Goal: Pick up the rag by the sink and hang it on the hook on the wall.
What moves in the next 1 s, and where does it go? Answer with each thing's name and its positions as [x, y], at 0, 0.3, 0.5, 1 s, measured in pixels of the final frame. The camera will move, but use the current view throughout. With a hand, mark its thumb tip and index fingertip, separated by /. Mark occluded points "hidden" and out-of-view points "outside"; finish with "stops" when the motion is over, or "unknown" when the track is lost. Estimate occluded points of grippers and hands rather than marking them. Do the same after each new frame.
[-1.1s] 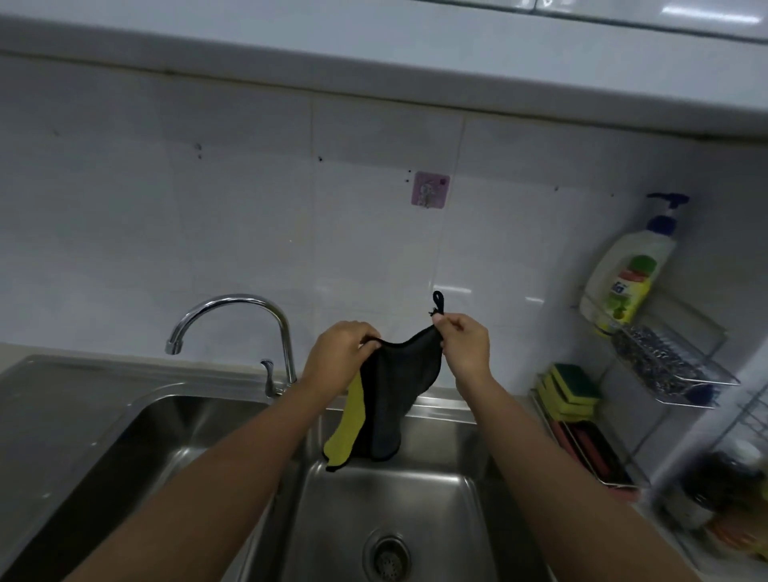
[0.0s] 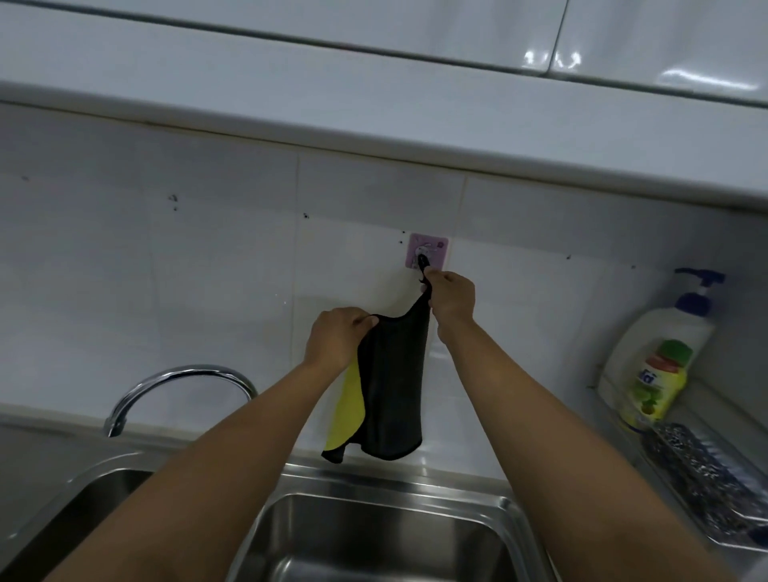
black and yellow rag: [386, 378] [384, 395] [381, 404] [394, 413]
left hand: [373, 315]/[372, 331] [364, 340]/[364, 352] [355, 371]/[354, 375] [363, 512]/[366, 489]
right hand: [428, 269]/[422, 285] [425, 298]/[414, 318] [420, 366]/[421, 394] [430, 528]/[426, 500]

